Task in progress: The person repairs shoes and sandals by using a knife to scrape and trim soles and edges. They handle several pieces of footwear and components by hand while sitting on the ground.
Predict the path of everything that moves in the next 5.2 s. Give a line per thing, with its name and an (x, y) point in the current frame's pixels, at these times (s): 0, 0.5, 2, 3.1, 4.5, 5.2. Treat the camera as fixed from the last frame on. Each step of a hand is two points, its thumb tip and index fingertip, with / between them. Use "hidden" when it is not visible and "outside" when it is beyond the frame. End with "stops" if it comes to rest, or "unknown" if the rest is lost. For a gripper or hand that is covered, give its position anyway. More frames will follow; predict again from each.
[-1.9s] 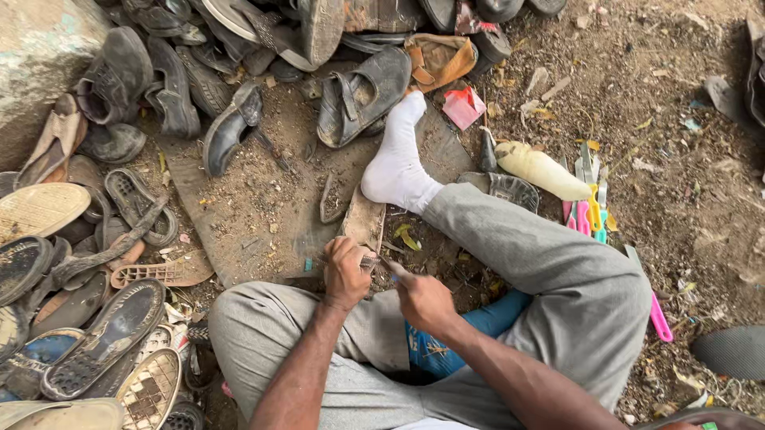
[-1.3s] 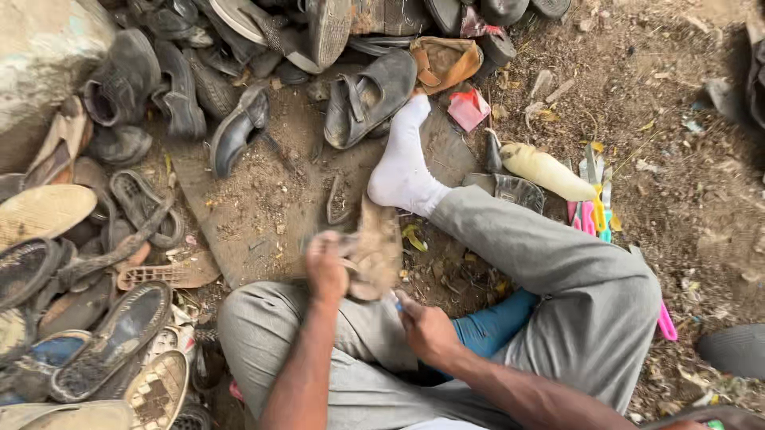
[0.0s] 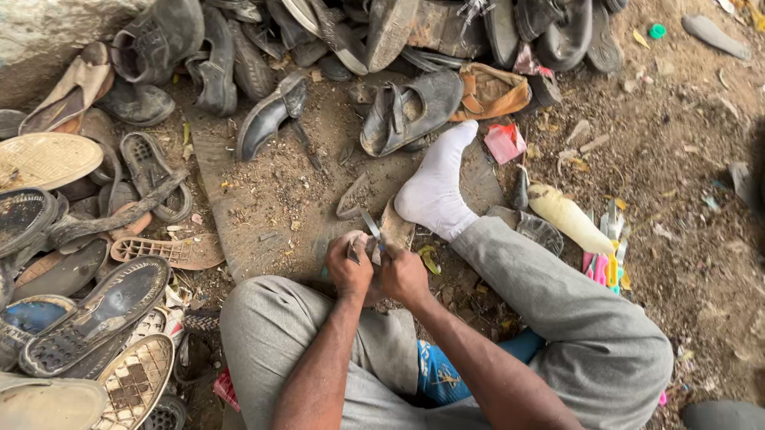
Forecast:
blue-handled knife: (377, 234) (385, 281) (431, 268) (410, 254) (463, 242) (558, 197)
worn brown sandal: (390, 245) (393, 252) (406, 243) (417, 240) (417, 240) hidden
brown sandal strap piece: hidden (357, 249) (355, 229) (308, 243) hidden hidden
left hand: (361, 236)/(359, 235) (362, 237)/(361, 235) (371, 222)/(391, 236) (324, 263)/(334, 268) (440, 203)/(413, 179) (343, 257)/(333, 253)
right hand: (385, 257)/(383, 249) (386, 282)/(385, 271) (436, 280)/(437, 262) (418, 284)/(416, 256) (466, 267)/(462, 248) (539, 225)/(552, 225)

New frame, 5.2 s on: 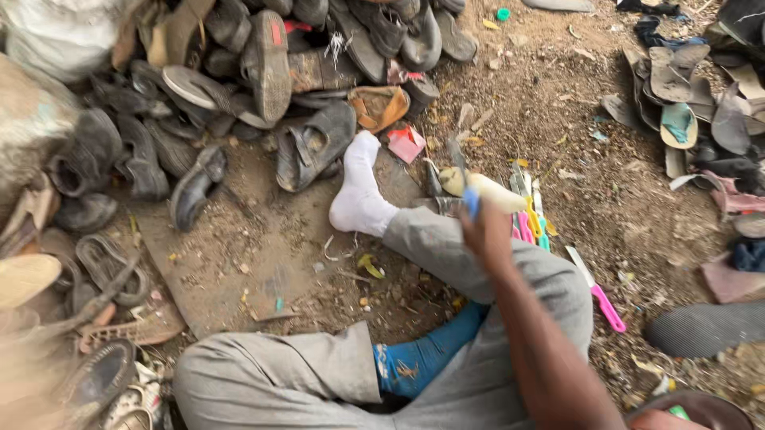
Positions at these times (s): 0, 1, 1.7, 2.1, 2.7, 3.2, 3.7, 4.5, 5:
blue-handled knife: (466, 185) (398, 255) (377, 270) (375, 260) (372, 261) (373, 275) (367, 279) (366, 256) (343, 242)
small worn grey sandal: hidden (329, 271) (344, 260) (345, 253) (347, 261) (345, 256) (347, 258) (351, 262) (345, 256)
left hand: (297, 290)/(292, 290) (328, 255)/(320, 245) (349, 263)/(341, 254) (352, 257)/(345, 257) (351, 255)/(345, 258) (346, 247)/(344, 250) (345, 249)/(342, 252) (335, 245)/(326, 251) (333, 256)/(325, 249)
right hand: (458, 213)/(472, 210) (384, 268)/(389, 280) (382, 275)/(385, 268) (383, 266)/(380, 260) (379, 269)/(377, 260) (382, 282)/(380, 275) (373, 288)/(372, 280) (372, 271)/(369, 256) (357, 258)/(350, 243)

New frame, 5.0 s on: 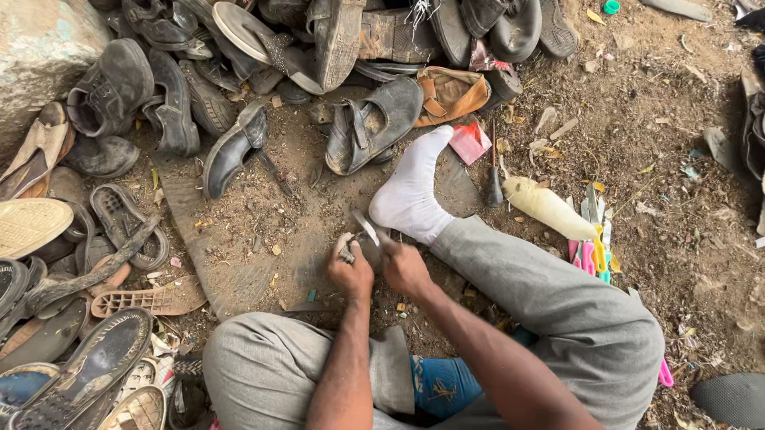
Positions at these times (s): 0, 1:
blue-handled knife: (372, 234) (378, 291)
left hand: (354, 245)/(346, 236) (325, 250)/(328, 242)
right hand: (385, 256)/(378, 237) (394, 310)/(384, 290)

